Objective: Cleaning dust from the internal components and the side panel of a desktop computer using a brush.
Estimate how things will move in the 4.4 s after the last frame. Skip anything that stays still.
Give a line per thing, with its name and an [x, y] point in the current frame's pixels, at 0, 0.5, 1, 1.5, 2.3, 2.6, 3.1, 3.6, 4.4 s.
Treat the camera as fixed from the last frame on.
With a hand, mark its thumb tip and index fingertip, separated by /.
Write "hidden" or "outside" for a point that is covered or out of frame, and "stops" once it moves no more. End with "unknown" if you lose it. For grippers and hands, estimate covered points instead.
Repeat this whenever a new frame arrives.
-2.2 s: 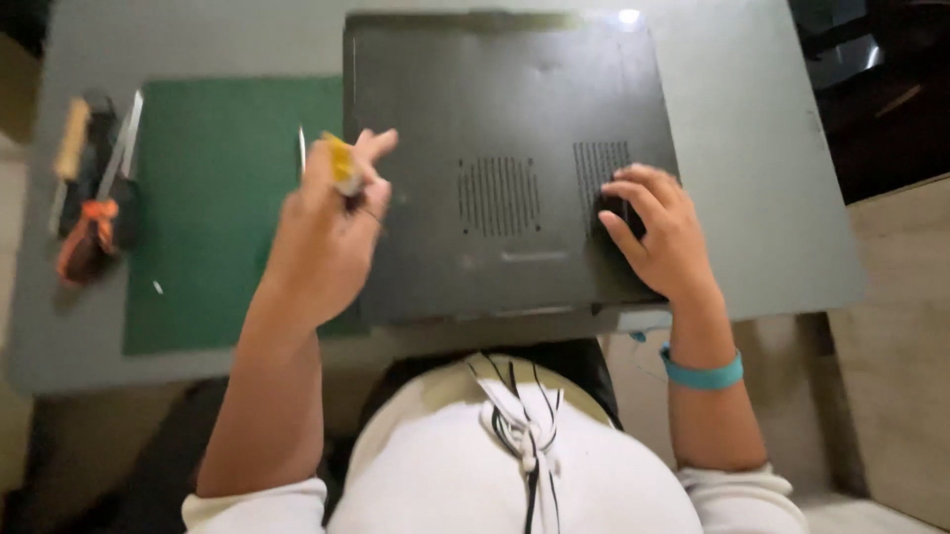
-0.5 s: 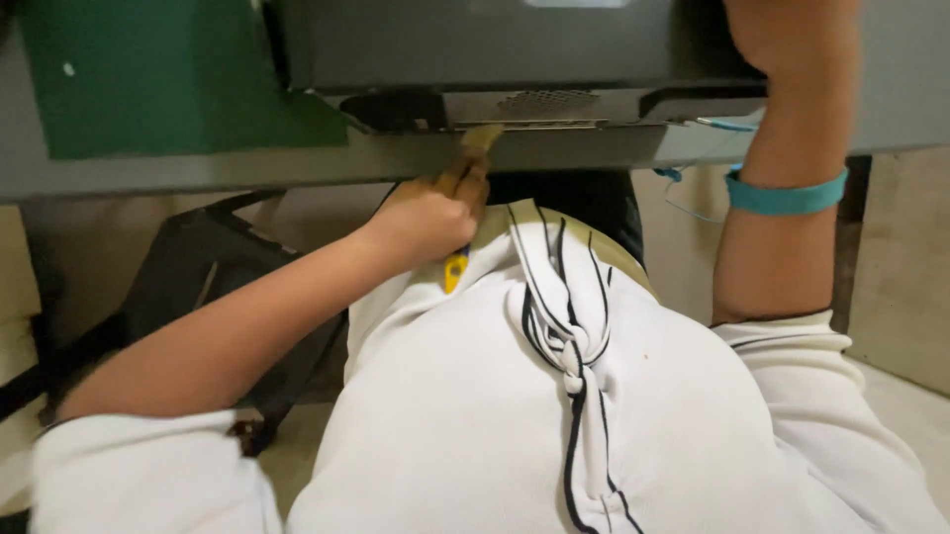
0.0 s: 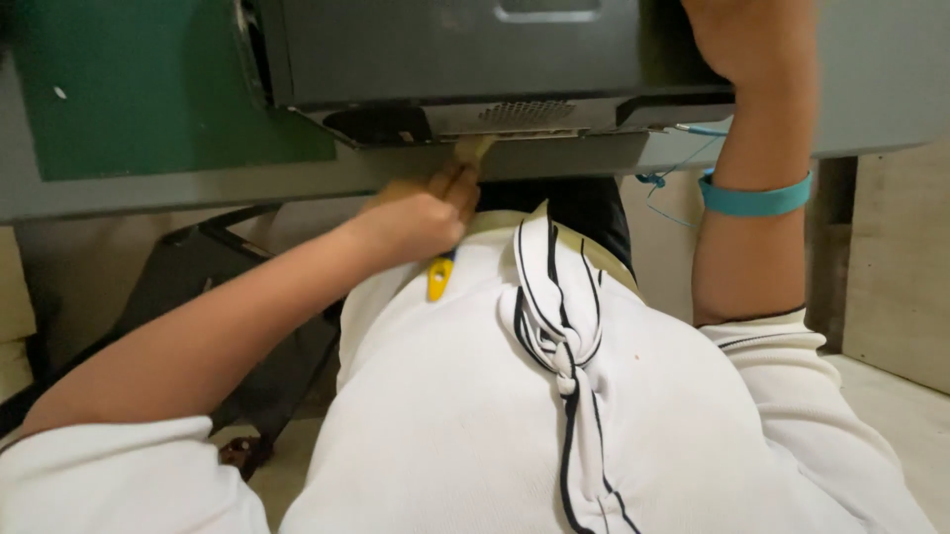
paintbrush with blue and yellow handle: [456, 217] [419, 226] outside outside outside [324, 146] [223, 210] outside outside
left hand: [457, 214]/[469, 199] [408, 221]/[422, 211] outside outside [285, 24]/outside [342, 180]/[386, 118] [269, 236]/[316, 218] outside outside

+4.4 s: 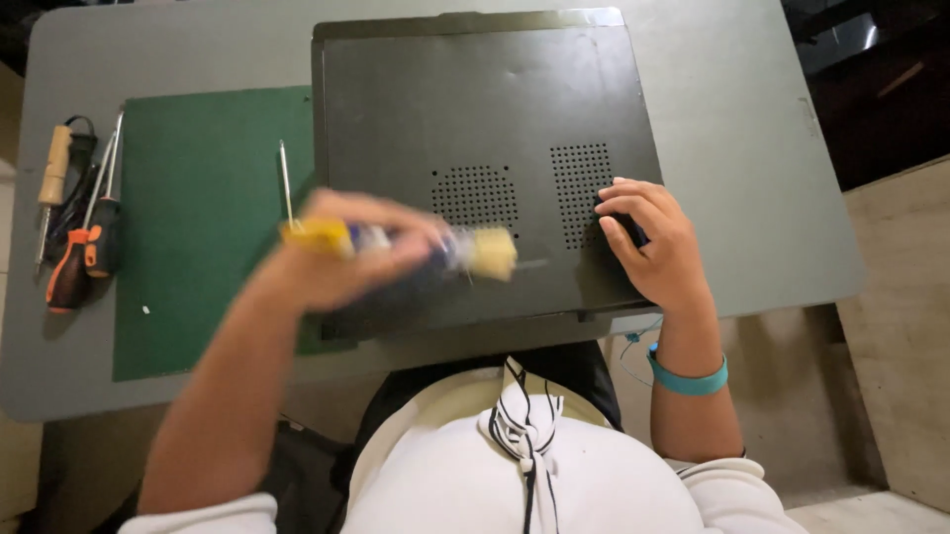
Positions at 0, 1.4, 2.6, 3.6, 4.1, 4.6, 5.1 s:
paintbrush with blue and yellow handle: [408, 245] [531, 58] [572, 302] [402, 261] [376, 249] [323, 253] [341, 281]
left hand: [426, 248]/[437, 244] [541, 73]/[537, 79] [591, 319]/[584, 305] [409, 279]/[414, 254] [387, 260]/[382, 239] [334, 258]/[330, 247] [344, 295]/[349, 285]
right hand: [606, 217]/[598, 212] [592, 249]/[625, 274] [618, 293]/[619, 320] [621, 298]/[628, 323] stops

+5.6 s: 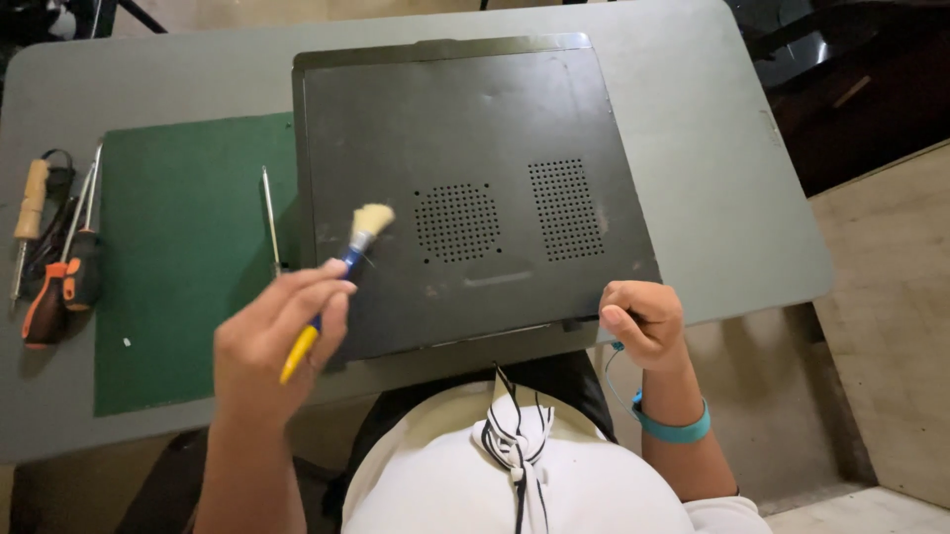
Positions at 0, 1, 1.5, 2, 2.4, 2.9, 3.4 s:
paintbrush with blue and yellow handle: [338, 286] [472, 323] [442, 295] [354, 236] [528, 306] [430, 267] [500, 291]
left hand: [339, 298]/[348, 298] [465, 334]/[479, 340] [445, 313]/[454, 318] [372, 264]/[370, 238] [512, 347]/[536, 327] [447, 310]/[452, 275] [493, 335]/[512, 311]
right hand: [606, 302]/[607, 331] [603, 299]/[607, 330] [605, 300]/[605, 328] [609, 308]/[614, 329] [604, 304]/[607, 327] [609, 309]/[614, 330] [825, 351]/[847, 361]

